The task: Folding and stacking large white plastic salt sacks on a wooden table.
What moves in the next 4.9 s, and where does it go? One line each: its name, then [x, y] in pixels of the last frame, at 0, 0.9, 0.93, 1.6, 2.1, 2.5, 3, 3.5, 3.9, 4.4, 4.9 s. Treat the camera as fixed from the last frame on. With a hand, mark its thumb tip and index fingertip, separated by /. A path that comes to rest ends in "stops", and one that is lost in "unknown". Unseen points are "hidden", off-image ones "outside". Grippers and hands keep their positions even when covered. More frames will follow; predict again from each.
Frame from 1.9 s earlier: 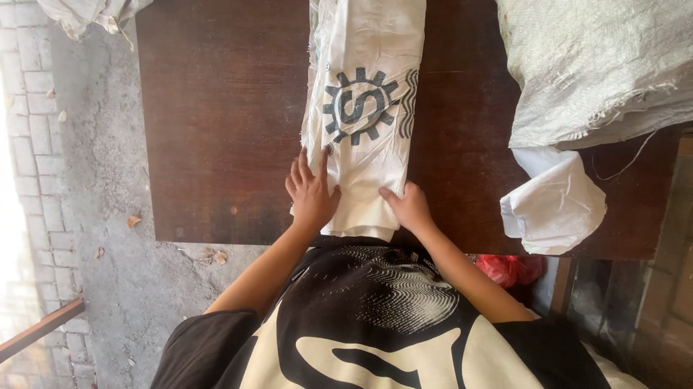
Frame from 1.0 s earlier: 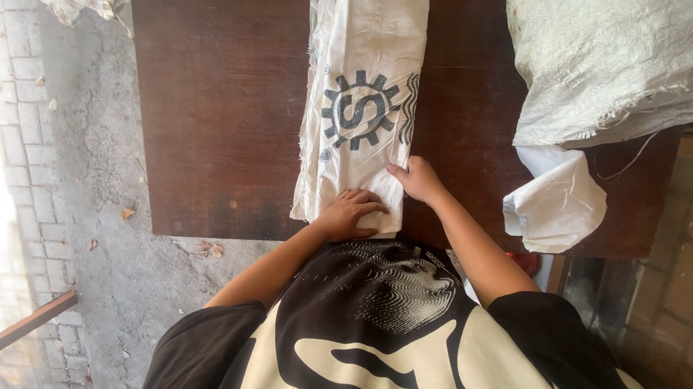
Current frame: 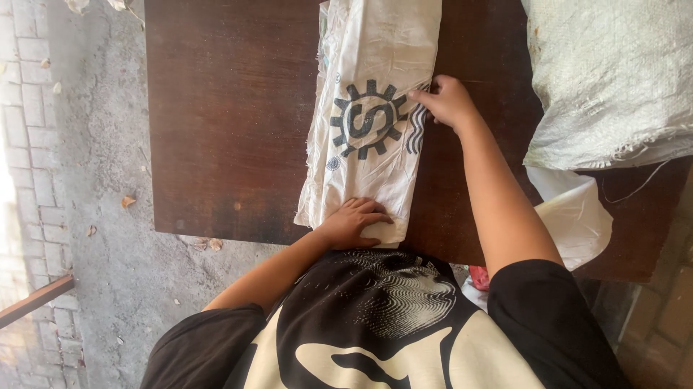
folded bundle of white sacks with gear logo: [369, 123] [364, 113] [366, 113] [362, 108] [363, 108] [362, 116] [340, 124] [255, 117] [194, 113] [179, 112] [185, 111]
left hand: [375, 244]/[390, 223] [374, 242]/[389, 219] [374, 242]/[389, 219] [373, 239]/[387, 217] [371, 239]/[386, 217] [373, 243]/[387, 221] [380, 206]/[374, 172] [318, 163]/[307, 129] [262, 153]/[253, 123] [246, 155]/[238, 122] [246, 158]/[236, 127]
right hand: [411, 96]/[427, 92] [419, 41]/[433, 40] [420, 40]/[433, 39] [419, 16]/[426, 14] [429, 10]/[435, 10] [400, 166]/[422, 135] [383, 196]/[393, 168] [318, 186]/[314, 153] [293, 194]/[280, 162] [336, 208]/[329, 193] [401, 210]/[396, 197]

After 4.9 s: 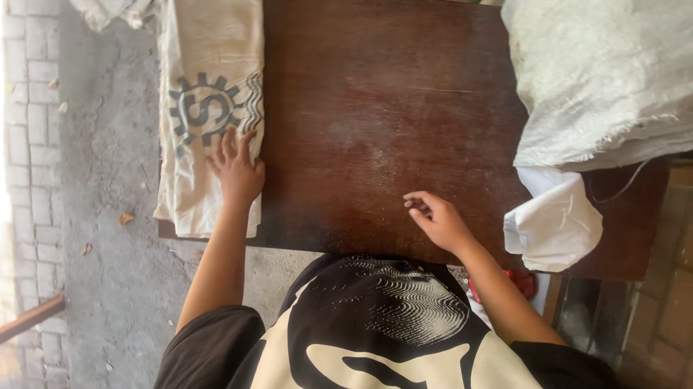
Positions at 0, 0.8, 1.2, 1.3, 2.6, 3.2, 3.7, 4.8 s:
white salt sack with gear logo: [554, 224] [554, 224] [515, 230] [504, 228] [384, 136] [388, 158] [394, 146] [408, 130]
left hand: [260, 163]/[252, 133] [257, 168]/[250, 137] [317, 179]/[322, 156] [344, 195]/[356, 176] [384, 161]/[391, 127] [403, 235]/[415, 169] [405, 171]/[405, 153] [341, 126]/[311, 97]
right hand: [411, 212]/[406, 200] [620, 212]/[633, 203] [519, 232]/[541, 219] [507, 230]/[529, 219] [439, 170]/[432, 155] [465, 173]/[446, 154] [405, 192]/[415, 149] [477, 118]/[486, 111]

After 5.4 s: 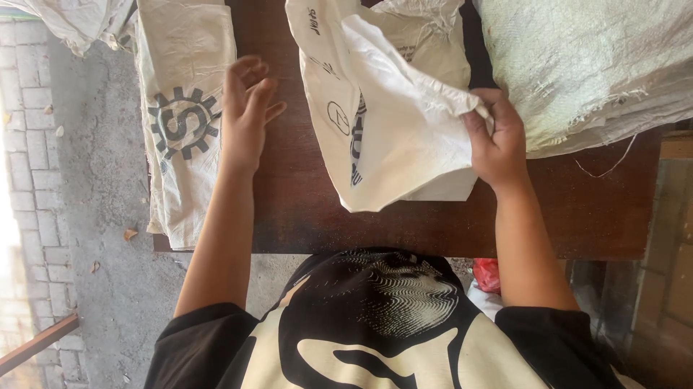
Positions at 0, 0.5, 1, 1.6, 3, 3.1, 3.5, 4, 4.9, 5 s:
white salt sack with gear logo: [379, 113] [366, 111] [331, 107] [335, 109] [307, 136] [306, 134] [307, 135] [311, 136] stops
left hand: [264, 82]/[255, 62] [274, 100]/[254, 56] [224, 106]/[221, 84] [226, 216]/[228, 209] [123, 219]/[111, 214] [125, 219]/[112, 215] [134, 222]/[124, 215] [261, 153]/[231, 120] [258, 159]/[233, 125] [258, 152]/[232, 123]
right hand: [465, 110]/[459, 106] [468, 118]/[490, 97] [506, 71]/[497, 70] [491, 201]/[493, 190] [446, 158]/[483, 137] [444, 154]/[450, 119] [446, 164]/[450, 130] [402, 169]/[417, 130] [500, 177]/[496, 178] [530, 171]/[524, 174]

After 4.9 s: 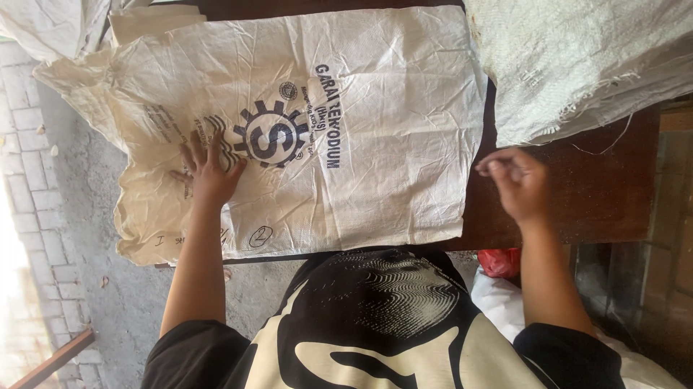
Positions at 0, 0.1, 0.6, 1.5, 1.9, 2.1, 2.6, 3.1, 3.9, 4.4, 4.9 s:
white salt sack printed Garam Industri: hidden hidden hidden hidden hidden hidden hidden hidden [575, 58] [599, 111] [589, 121]
large frayed woven sack: [579, 59] [579, 59] [579, 59] [608, 21] [613, 8] [613, 7] [608, 16] [619, 14] [602, 12] [587, 14] [598, 27]
left hand: [247, 163]/[219, 131] [246, 157]/[218, 129] [476, 156]/[497, 143] [525, 92]/[543, 49] [525, 99]/[539, 55] [525, 98]/[539, 55] [527, 93]/[543, 51] [527, 87]/[545, 48] [521, 74]/[534, 39] [529, 97]/[538, 46] [527, 128]/[568, 62]
right hand: [491, 163]/[487, 165] [522, 155]/[515, 158] [543, 118]/[544, 107] [584, 76]/[621, 54] [604, 45]/[606, 41] [600, 50]/[611, 50] [565, 57]/[587, 56] [542, 68]/[561, 71] [529, 64]/[531, 70] [598, 145]/[595, 149] [540, 152]/[580, 171]

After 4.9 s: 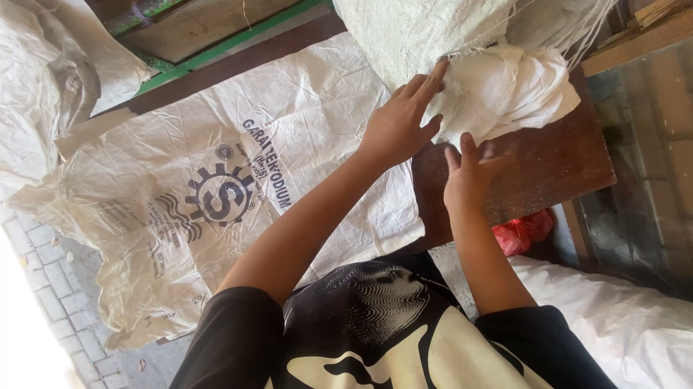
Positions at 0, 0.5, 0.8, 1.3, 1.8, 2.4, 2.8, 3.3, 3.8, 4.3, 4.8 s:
white salt sack printed Garam Industri: [504, 92] [507, 127] [524, 135] [510, 142] [484, 135] [490, 141] [510, 157] [326, 150] [323, 160] [299, 163] [298, 168]
large frayed woven sack: [433, 30] [428, 35] [441, 43] stops
left hand: [441, 121]/[444, 56] [441, 132]/[443, 68] [448, 165]/[450, 102] [468, 167]/[457, 150] [440, 164]/[429, 182] [468, 156]/[467, 91] [444, 130]/[430, 85] [244, 184]/[280, 171] [292, 209]/[298, 194] [207, 212]/[225, 204] [216, 231]/[182, 208]
right hand: [467, 137]/[518, 138] [513, 186]/[503, 161] [540, 200]/[528, 172] [580, 179]/[533, 149] [537, 146]/[524, 100] [478, 183]/[489, 171] [483, 234]/[476, 220] [354, 237]/[342, 238] [296, 219]/[295, 169] [364, 148]/[358, 142] [374, 157]/[379, 117]

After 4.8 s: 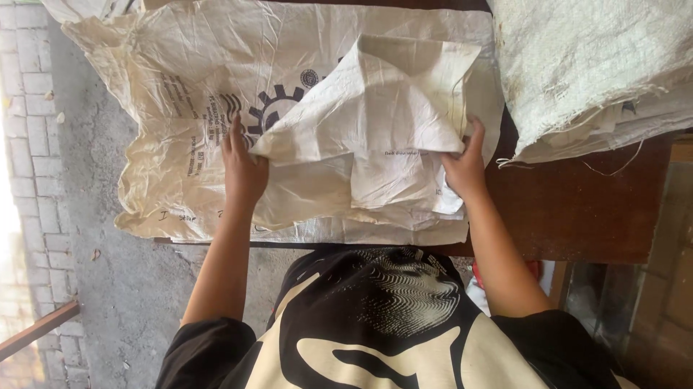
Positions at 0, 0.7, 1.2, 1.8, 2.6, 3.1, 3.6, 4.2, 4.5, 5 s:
white salt sack printed Garam Industri: [368, 130] [364, 141] [355, 135] [363, 118] [354, 81] [323, 82] [352, 76] [303, 120] [306, 120] [303, 130]
left hand: [258, 155]/[237, 117] [321, 127]/[336, 112] [275, 154]/[277, 124] [377, 168]/[373, 131] [99, 29]/[114, 12] [70, 55]/[70, 40] [225, 76]/[203, 66] [96, 126]/[91, 119] [145, 138]/[131, 128] [140, 159]/[124, 155]
right hand: [440, 152]/[467, 116] [447, 144]/[438, 135] [444, 161]/[449, 146] [426, 156]/[416, 139] [591, 51]/[595, 34] [516, 64]/[545, 51] [456, 141]/[470, 121] [490, 143]/[497, 135] [472, 155]/[482, 147] [469, 162]/[504, 145]

